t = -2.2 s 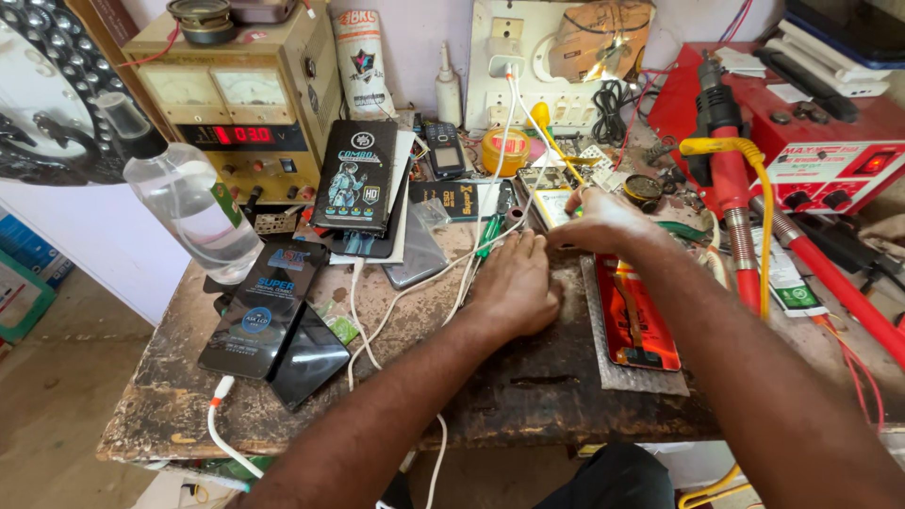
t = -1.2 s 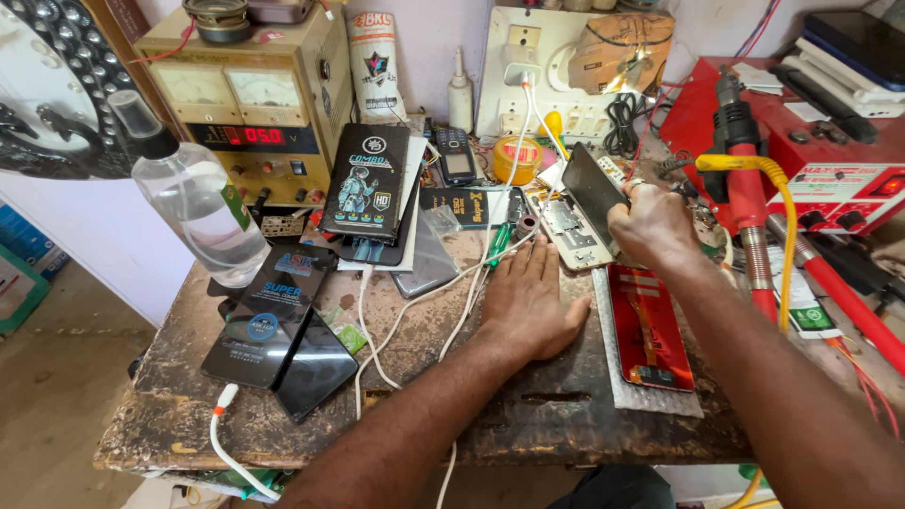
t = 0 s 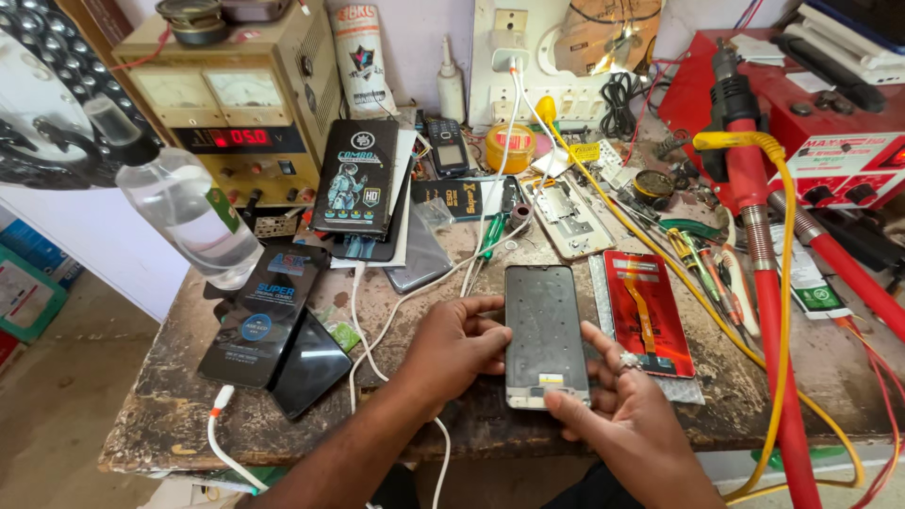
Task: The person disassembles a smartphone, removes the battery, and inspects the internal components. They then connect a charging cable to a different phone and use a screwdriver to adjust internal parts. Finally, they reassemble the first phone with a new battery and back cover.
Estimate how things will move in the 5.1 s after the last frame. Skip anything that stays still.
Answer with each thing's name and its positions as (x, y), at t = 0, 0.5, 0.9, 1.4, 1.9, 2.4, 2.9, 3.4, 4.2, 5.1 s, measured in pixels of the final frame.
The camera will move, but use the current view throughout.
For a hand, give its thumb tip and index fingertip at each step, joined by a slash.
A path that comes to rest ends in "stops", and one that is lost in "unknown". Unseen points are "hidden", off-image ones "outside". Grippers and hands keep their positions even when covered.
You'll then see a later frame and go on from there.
black phone chassis: (544, 336) (530, 347) (537, 302) (526, 260) (526, 242) (498, 269) (498, 273) (496, 271) (490, 262) (491, 262)
left hand: (509, 333)/(509, 305) (498, 332)/(481, 292) (524, 300)/(522, 274) (511, 272)/(502, 225) (511, 271)/(487, 215) (441, 242)/(537, 244) (434, 242)/(529, 250) (444, 260)/(522, 255) (447, 264)/(506, 258) (448, 258)/(529, 241)
right hand: (557, 398)/(583, 329) (542, 432)/(568, 359) (565, 394)/(612, 311) (583, 346)/(580, 303) (548, 327)/(567, 282) (527, 294)/(554, 265) (538, 285)/(540, 261) (519, 293)/(527, 267) (507, 286)/(533, 276) (519, 262)/(535, 255)

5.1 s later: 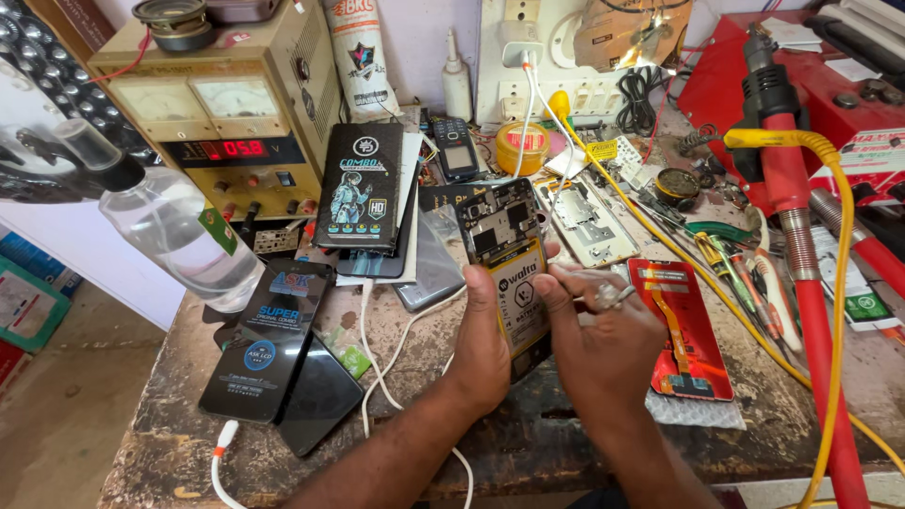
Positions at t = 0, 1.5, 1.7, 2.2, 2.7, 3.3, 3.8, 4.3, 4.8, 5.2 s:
black phone chassis: (509, 277) (535, 236) (523, 246) (515, 248) (527, 243) (492, 244) (489, 241) (553, 261) (562, 269) (551, 250)
white and yellow battery: (519, 297) (546, 344) stops
red-backed replacement screen with gold lettering: (682, 329) (663, 323) (671, 323) (700, 287) (709, 273) (762, 260) (635, 290) (592, 264) (575, 263) (563, 246)
left hand: (463, 276)/(548, 252) (504, 196)/(574, 219) (498, 213)/(554, 235) (534, 223)/(527, 231) (532, 224)/(522, 209) (460, 202)/(485, 194) (430, 200)/(504, 182) (548, 228)/(521, 163) (552, 241)/(529, 179) (544, 237)/(529, 174)
right hand: (540, 277)/(556, 269) (643, 334)/(700, 297) (648, 322)/(699, 267) (732, 266)/(721, 243) (747, 256)/(694, 205) (733, 290)/(783, 238) (606, 302)/(655, 249) (596, 285)/(593, 225) (561, 286)/(576, 234) (558, 296)/(563, 248)

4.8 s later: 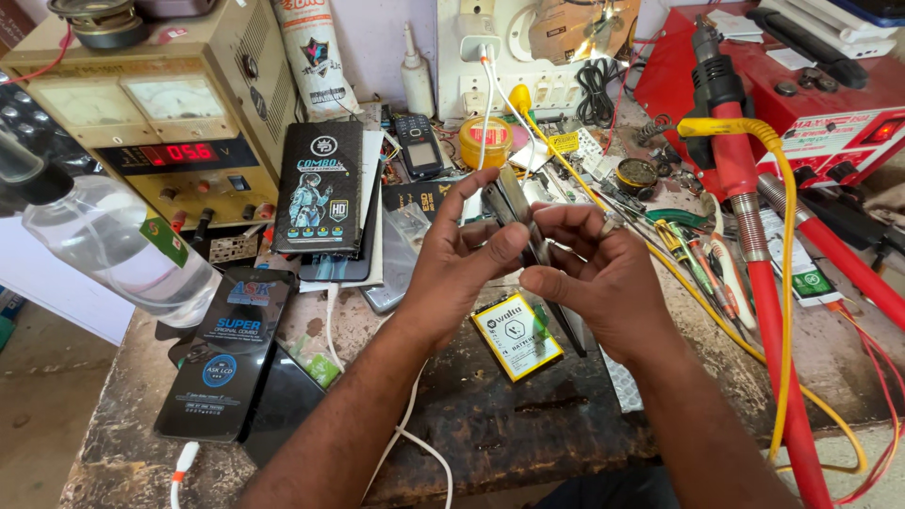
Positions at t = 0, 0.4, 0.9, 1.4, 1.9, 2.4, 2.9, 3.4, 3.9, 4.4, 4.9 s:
black phone chassis: (529, 263) (516, 245) (517, 253) (484, 264) (481, 254) (509, 268) (520, 271) (519, 272) (519, 269) (516, 266) (423, 225)
red-backed replacement screen with gold lettering: (540, 257) (526, 241) (521, 254) hidden hidden hidden hidden hidden hidden hidden hidden
left hand: (518, 236)/(493, 174) (508, 232)/(492, 169) (500, 216)/(495, 180) (378, 205)/(509, 214) (410, 201)/(506, 199) (447, 193)/(519, 201) (476, 213)/(526, 199) (478, 216)/(526, 202) (487, 219)/(522, 200) (483, 216)/(522, 198) (336, 175)/(439, 167)
right hand: (529, 280)/(541, 227) (525, 290)/(529, 242) (550, 337)/(528, 262) (565, 273)/(502, 283) (481, 262)/(493, 229) (510, 254)/(510, 225) (524, 256)/(522, 232) (526, 262)/(524, 237) (525, 257)/(518, 234) (529, 257)/(517, 234) (503, 364)/(543, 306)

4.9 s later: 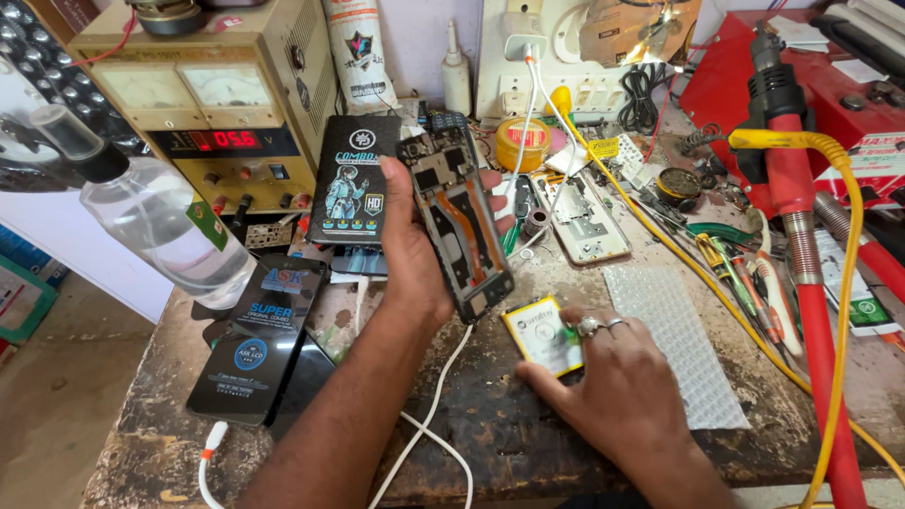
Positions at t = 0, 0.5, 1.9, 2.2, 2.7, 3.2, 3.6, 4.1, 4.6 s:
black phone chassis: (457, 223) (480, 239) (511, 251) (519, 256) (498, 248) (508, 254) (515, 259) (523, 263) (544, 271)
white and yellow battery: (544, 338) (550, 307) (510, 276) (517, 277) (503, 267) (514, 274) (522, 279) (533, 283) (548, 313)
left hand: (375, 169)/(476, 166) (394, 189)/(504, 171) (424, 197)/(540, 181) (433, 200)/(551, 183) (400, 186)/(525, 165) (413, 198)/(534, 172) (473, 208)/(541, 175) (521, 241)/(548, 180) (544, 257)/(574, 214)
right hand: (527, 370)/(572, 314) (537, 349)/(573, 299) (508, 305)/(516, 250) (505, 310)/(542, 234) (563, 318)/(561, 258) (557, 315)/(564, 269) (567, 320)/(570, 268) (595, 292)/(632, 249) (561, 265)/(574, 240)

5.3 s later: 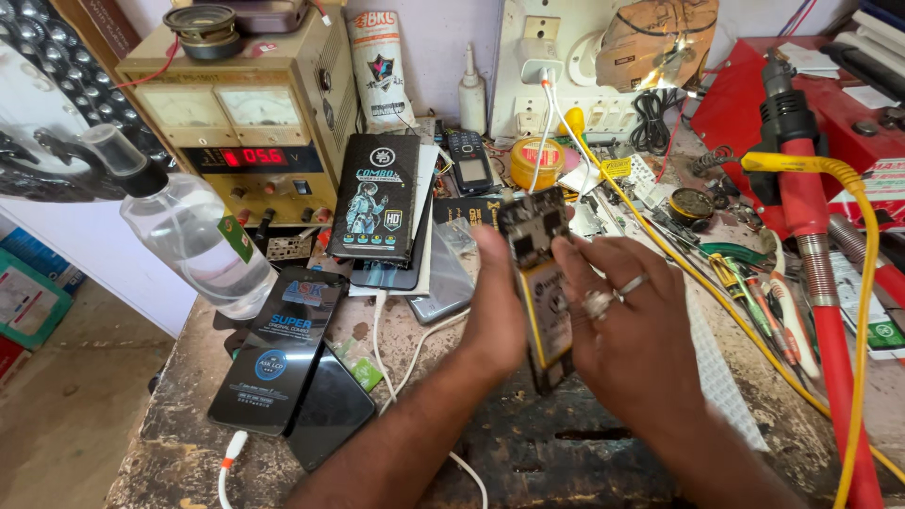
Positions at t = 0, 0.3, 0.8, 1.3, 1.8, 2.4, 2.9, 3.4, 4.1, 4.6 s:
left hand: (468, 228)/(569, 220) (476, 217)/(573, 214) (505, 220)/(575, 232) (548, 225)/(540, 207) (553, 239)/(516, 189) (558, 246)/(517, 207) (560, 252)/(522, 212) stops
right hand: (571, 293)/(559, 243) (562, 305)/(542, 261) (551, 313)/(554, 257) (545, 318)/(557, 264) (573, 298)/(564, 287) (575, 307)/(567, 295) (572, 307)/(566, 302) stops

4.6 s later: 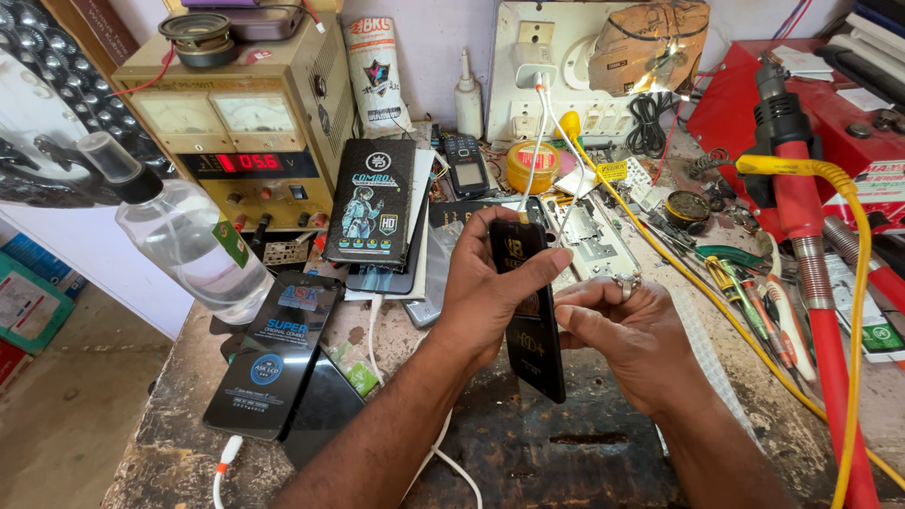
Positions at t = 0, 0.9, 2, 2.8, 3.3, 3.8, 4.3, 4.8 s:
red-backed replacement screen with gold lettering: (527, 310) (526, 310) (524, 310) (700, 347) (684, 357) (685, 365) stops
plain black smartphone: (321, 410) (321, 410) (321, 410) (321, 410) (321, 410) (321, 410) (321, 410) (312, 429)
left hand: (558, 258)/(520, 220) (560, 257)/(522, 220) (560, 254)/(520, 222) (578, 290)/(575, 253) (567, 277)/(564, 251) (576, 256)/(578, 228) (284, 294)/(258, 265) (309, 388)/(211, 314)
right hand: (570, 313)/(565, 309) (570, 312)/(563, 309) (568, 308)/(559, 306) (714, 336)/(692, 310) (687, 354)/(708, 329) (634, 400)/(682, 340) (566, 378)/(587, 336) (279, 496)/(331, 368)

